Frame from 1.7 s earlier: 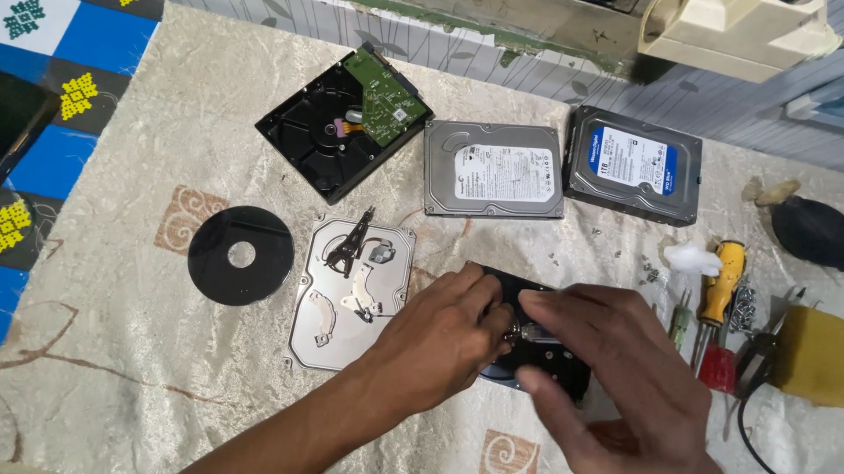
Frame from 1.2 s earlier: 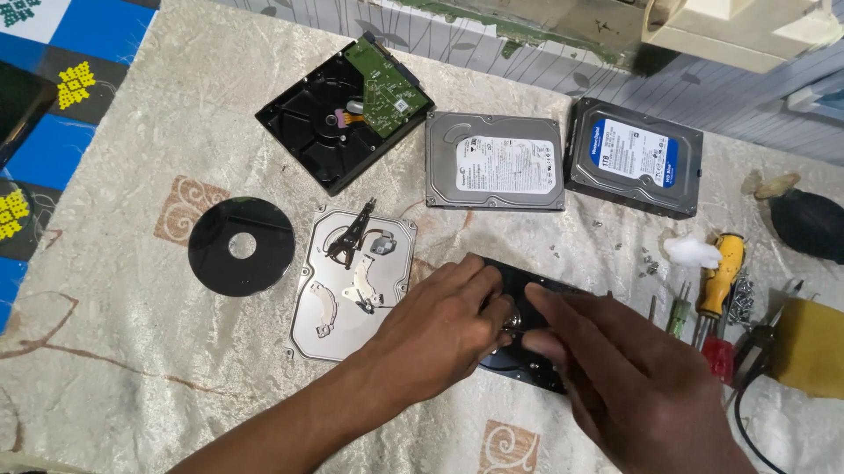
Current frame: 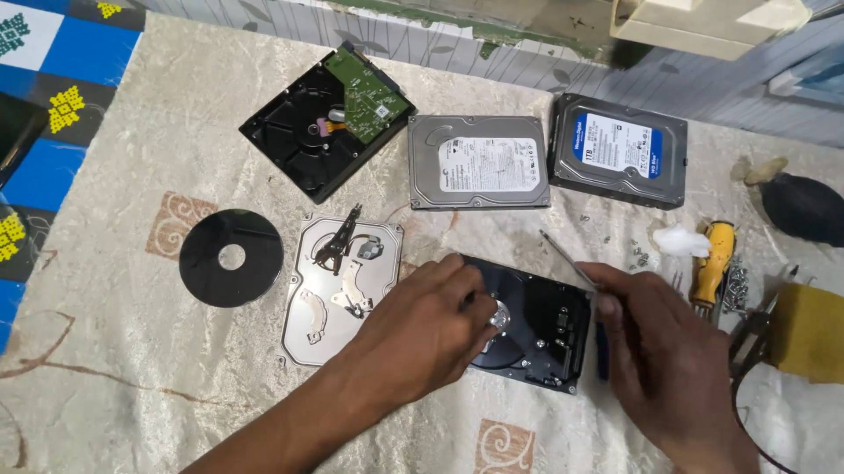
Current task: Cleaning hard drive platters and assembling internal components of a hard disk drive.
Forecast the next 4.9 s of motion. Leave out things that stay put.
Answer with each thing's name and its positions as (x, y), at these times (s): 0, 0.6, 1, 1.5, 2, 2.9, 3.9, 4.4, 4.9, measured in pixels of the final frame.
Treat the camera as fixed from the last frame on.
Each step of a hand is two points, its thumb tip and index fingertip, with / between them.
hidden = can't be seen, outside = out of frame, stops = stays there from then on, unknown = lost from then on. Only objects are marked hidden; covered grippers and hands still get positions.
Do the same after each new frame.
silver spindle clamp ring: (497, 316) (497, 316) (497, 316) (496, 316) (496, 316) (496, 317) (600, 280) (613, 276) (609, 273)
dark-handled precision screwdriver: (585, 278) (538, 327) (537, 324) (538, 320) (534, 320) (534, 323) (660, 284) (670, 291) (661, 283)
left hand: (492, 330)/(480, 313) (484, 319)/(480, 330) (478, 320)/(481, 329) (477, 327)/(479, 326) (485, 322)/(482, 320) (474, 331)/(487, 320) (521, 236)/(513, 240) (508, 249)/(510, 250) (393, 276)/(402, 223)
right hand: (609, 305)/(588, 269) (512, 335)/(512, 290) (511, 337)/(510, 293) (509, 339)/(506, 297) (518, 336)/(513, 298) (500, 335)/(513, 295) (592, 299)/(625, 274) (612, 294)/(636, 260) (604, 291)/(626, 264)

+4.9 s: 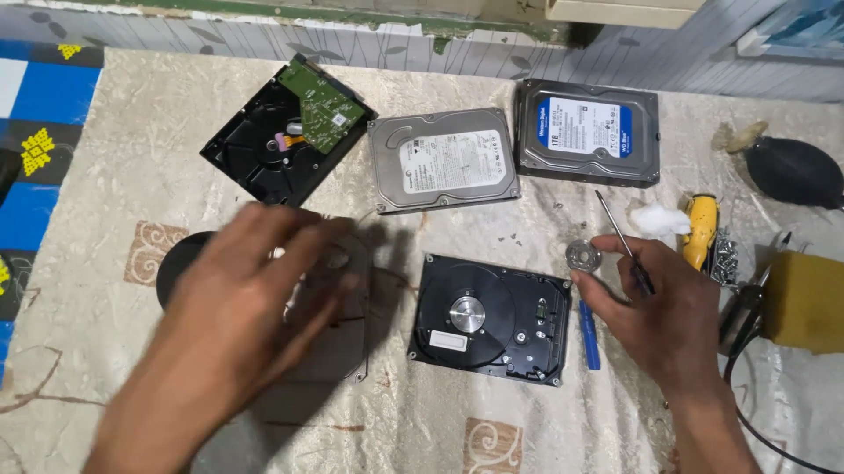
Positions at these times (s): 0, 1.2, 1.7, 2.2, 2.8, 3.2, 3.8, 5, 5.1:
round hard drive platter: (178, 261) (204, 284) (192, 290) (395, 377) (478, 308) (486, 317) (494, 316) stops
left hand: (342, 285)/(344, 231) (229, 345)/(196, 235) (227, 341)/(166, 238) (424, 466)/(405, 341) (453, 359)/(493, 246) (456, 353)/(504, 252) (467, 354)/(518, 256) (472, 345)/(522, 283) (472, 346)/(522, 284)

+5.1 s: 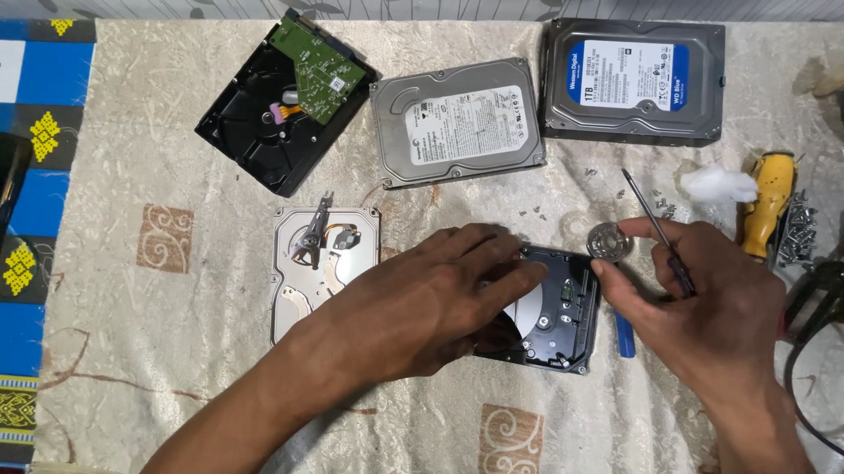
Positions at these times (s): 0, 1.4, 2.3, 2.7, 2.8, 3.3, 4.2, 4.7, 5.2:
round hard drive platter: (514, 309) (500, 303) (481, 298) stops
silver spindle clamp ring: (608, 242) (600, 244) (529, 282) (498, 280) (499, 279) (504, 279) (471, 292) stops
dark-handled precision screwdriver: (671, 254) (663, 251) (596, 284) (564, 279) (563, 279) (569, 280) (526, 292) stops
left hand: (485, 336)/(541, 268) (474, 327)/(522, 257) (439, 276)/(452, 203) (451, 323)/(436, 212) (451, 326)/(436, 201) (436, 320)/(437, 197) (464, 309)/(464, 258) (470, 309)/(471, 261) (471, 310)/(475, 262)
right hand: (602, 258)/(629, 227) (597, 261)/(625, 228) (533, 305)/(549, 260) (506, 301)/(517, 256) (507, 300)/(518, 255) (512, 300)/(522, 256) (487, 318)/(493, 271) stops

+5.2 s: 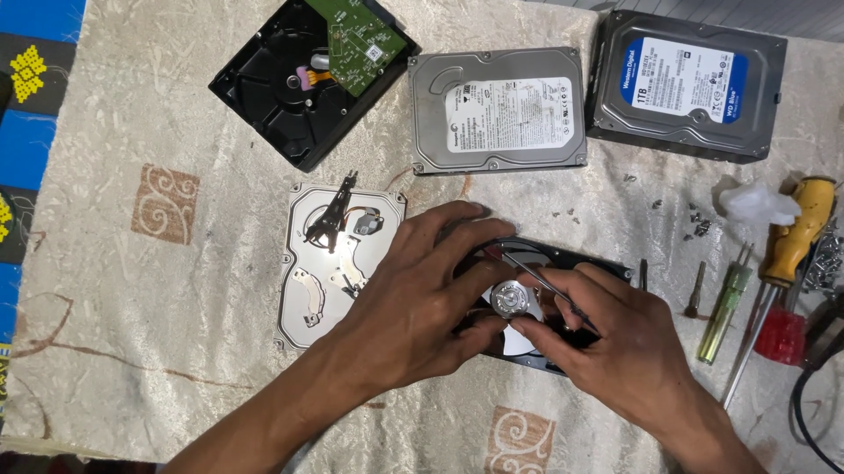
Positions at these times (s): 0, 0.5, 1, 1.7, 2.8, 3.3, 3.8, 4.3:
dark-handled precision screwdriver: (564, 300) (565, 299) (560, 303) (554, 304) (560, 301) (560, 302) (614, 296) (826, 218)
left hand: (505, 317)/(516, 267) (509, 314)/(511, 268) (501, 315)/(516, 273) (494, 314)/(501, 267) (496, 312)/(503, 266) (497, 314)/(507, 263) (488, 306)/(507, 254) (566, 218)/(570, 192)
right hand: (515, 322)/(525, 275) (514, 323)/(525, 272) (516, 320)/(530, 277) (504, 331)/(526, 277) (506, 319)/(528, 279) (508, 320)/(528, 279) (558, 304)/(577, 257) (806, 248)/(820, 221)

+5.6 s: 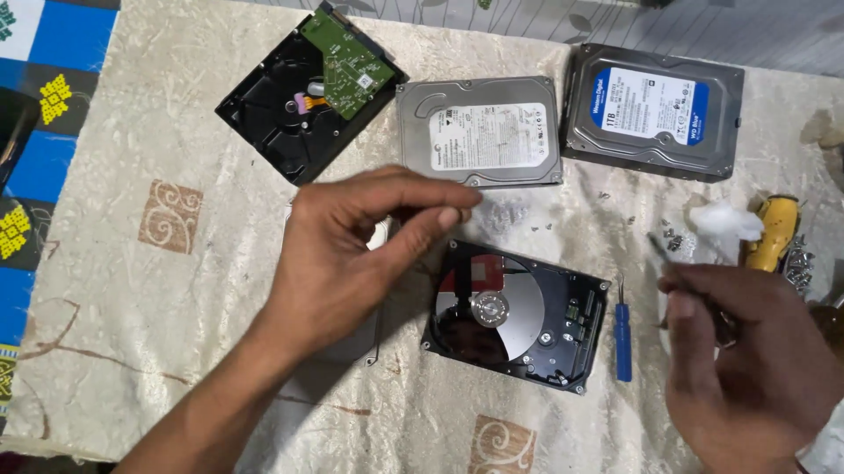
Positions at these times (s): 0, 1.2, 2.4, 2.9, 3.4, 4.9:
dark-handled precision screwdriver: (692, 290) (555, 334) (558, 325) (551, 330) (544, 334) (661, 285)
tiny screw: (477, 200) (505, 309) (514, 306) (531, 317) (529, 327) hidden
left hand: (456, 223)/(468, 200) (501, 317)/(510, 301) (509, 316)/(511, 298) (522, 322)/(531, 304) (527, 333)/(523, 316) (470, 306)/(458, 300)
right hand: (684, 289)/(683, 269) (574, 328)/(551, 318) (570, 319)/(555, 310) (552, 326)/(547, 313) (534, 330)/(538, 315) (519, 301)/(520, 319)

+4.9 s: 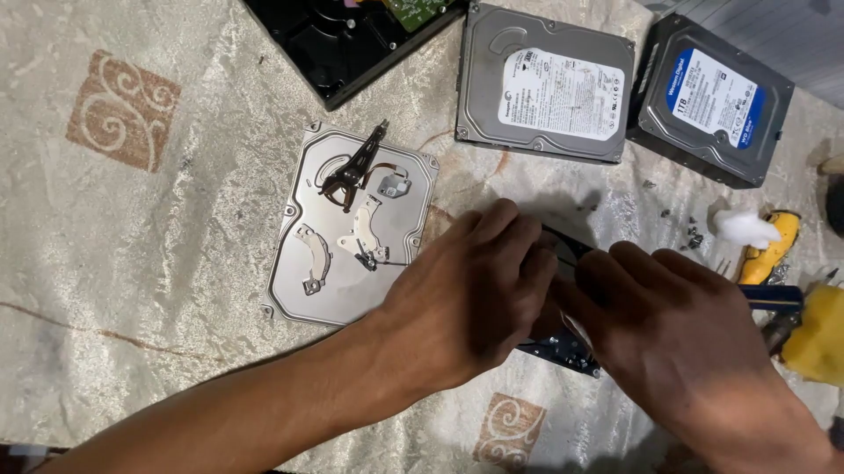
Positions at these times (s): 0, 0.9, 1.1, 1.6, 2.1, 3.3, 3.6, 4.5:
dark-handled precision screwdriver: (765, 298) (754, 294) (754, 302) (762, 312) (763, 309) (724, 292) (726, 295) (721, 290)
left hand: (534, 291)/(524, 284) (527, 290)/(514, 286) (529, 286)/(513, 286) (530, 284)/(514, 292) (522, 288)/(515, 294) (536, 310)/(532, 273) stops
right hand: (579, 290)/(581, 310) (592, 302)/(592, 325) (587, 318)/(585, 326) (592, 307)/(586, 321) (604, 304)/(593, 330) (588, 302)/(584, 302) (592, 300)/(587, 305) (591, 297)/(593, 309)

